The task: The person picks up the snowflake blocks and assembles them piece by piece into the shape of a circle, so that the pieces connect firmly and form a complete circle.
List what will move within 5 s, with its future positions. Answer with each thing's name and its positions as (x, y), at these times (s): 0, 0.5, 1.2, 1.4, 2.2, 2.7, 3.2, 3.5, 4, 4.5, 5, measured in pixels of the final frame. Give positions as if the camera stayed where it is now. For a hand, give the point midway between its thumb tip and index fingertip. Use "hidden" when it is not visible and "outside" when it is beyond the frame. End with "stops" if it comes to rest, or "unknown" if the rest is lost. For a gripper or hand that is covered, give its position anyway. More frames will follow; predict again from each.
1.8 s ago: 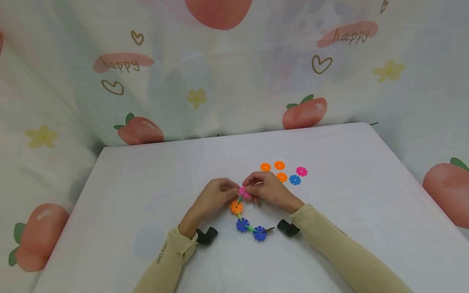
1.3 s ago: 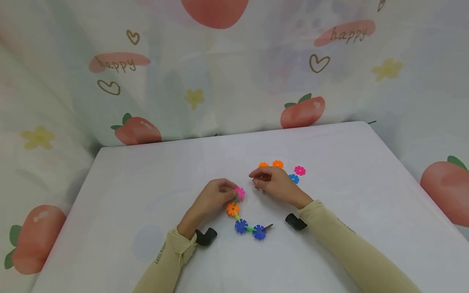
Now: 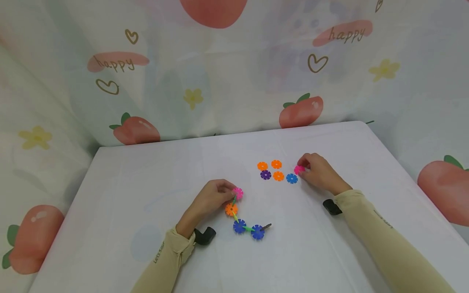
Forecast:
pink snowflake block: (299, 169) (297, 171) (271, 178) (264, 183) (246, 190) (243, 193) stops
right hand: (306, 170) (305, 169) (280, 176) (272, 180) (256, 190) (253, 191) (256, 187) (270, 180) (295, 177) (301, 178) (297, 178)

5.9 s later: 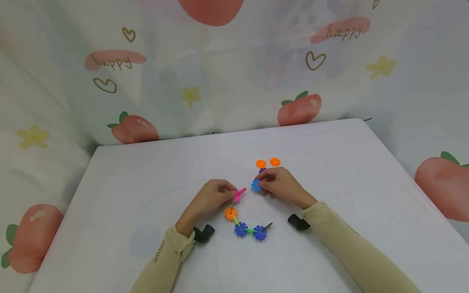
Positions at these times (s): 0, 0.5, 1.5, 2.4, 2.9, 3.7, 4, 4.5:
curved chain of snowflake blocks: (236, 221) (236, 222) (233, 221) (227, 226) stops
pink snowflake block: (242, 191) (242, 192) (239, 193) (228, 200) stops
light blue snowflake block: (256, 186) (250, 188) (245, 189) (234, 193) stops
orange snowflake block: (277, 173) (277, 173) (277, 173) (277, 173) (277, 173) (273, 175) (260, 179) (245, 188)
right hand: (265, 183) (259, 186) (253, 185) (264, 172) (287, 172) (282, 174) (270, 180) (256, 190)

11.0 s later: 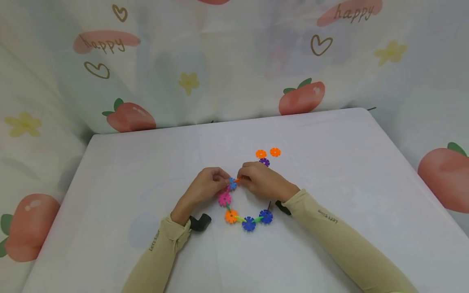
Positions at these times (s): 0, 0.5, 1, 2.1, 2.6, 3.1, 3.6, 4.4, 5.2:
purple snowflake block: (265, 162) (265, 162) (265, 162) (265, 162) (265, 162) (263, 163) (265, 164) (256, 177) (247, 181)
right hand: (247, 182) (257, 179) (250, 181) (249, 182) (272, 154) (273, 162) (274, 165) (266, 173) (256, 177)

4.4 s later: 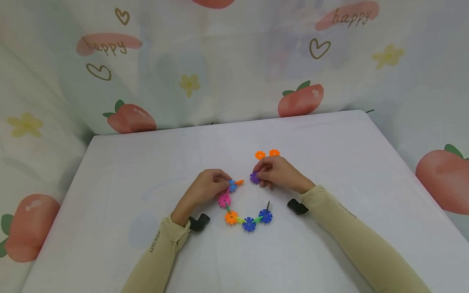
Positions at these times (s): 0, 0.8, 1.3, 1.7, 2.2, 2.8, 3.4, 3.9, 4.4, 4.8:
curved chain of snowflake blocks: (232, 218) (231, 218) (232, 219) (237, 224) (238, 229) (239, 231) stops
pink snowflake block: (227, 193) (227, 193) (227, 194) (228, 199) (225, 206) (225, 208) stops
light blue snowflake block: (232, 186) (231, 186) (231, 187) (230, 192) (226, 198) stops
orange snowflake block: (240, 182) (239, 183) (238, 184) (237, 186) (233, 190) stops
purple snowflake block: (255, 177) (246, 181) (245, 183) (242, 182) (239, 186) stops
orange snowflake block: (260, 155) (260, 155) (260, 155) (260, 155) (260, 155) (260, 155) (260, 156) (262, 161) (261, 171) (252, 182)
right hand: (265, 175) (255, 178) (253, 179) (251, 178) (248, 180) (267, 155) (268, 157) (272, 159) (270, 170) (263, 183)

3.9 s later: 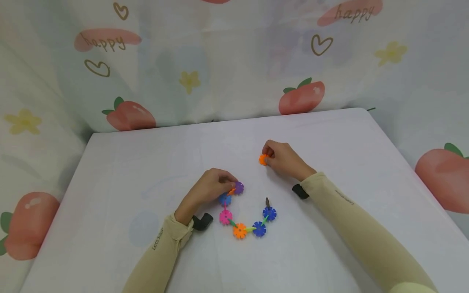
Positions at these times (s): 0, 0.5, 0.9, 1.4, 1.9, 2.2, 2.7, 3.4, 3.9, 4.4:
curved chain of snowflake blocks: (240, 231) (240, 231) (240, 231) (240, 231) (233, 233) (248, 239) (249, 239) (243, 231) stops
pink snowflake block: (225, 208) (225, 209) (225, 208) (225, 208) (221, 210) (229, 217) stops
light blue snowflake block: (225, 200) (225, 200) (225, 199) (225, 199) (222, 201) (227, 208) (226, 210) stops
orange snowflake block: (232, 191) (231, 192) (232, 191) (231, 191) (229, 193) (232, 197) (230, 199) stops
purple snowflake block: (239, 188) (239, 188) (238, 187) (238, 187) (236, 189) (236, 193) (235, 195) stops
orange snowflake block: (263, 160) (261, 169) (253, 181) (246, 186) (242, 188) (241, 188) (240, 189) stops
right hand: (273, 157) (271, 168) (264, 181) (258, 188) (253, 190) (251, 189) (276, 199) (271, 199) (281, 155) (283, 149)

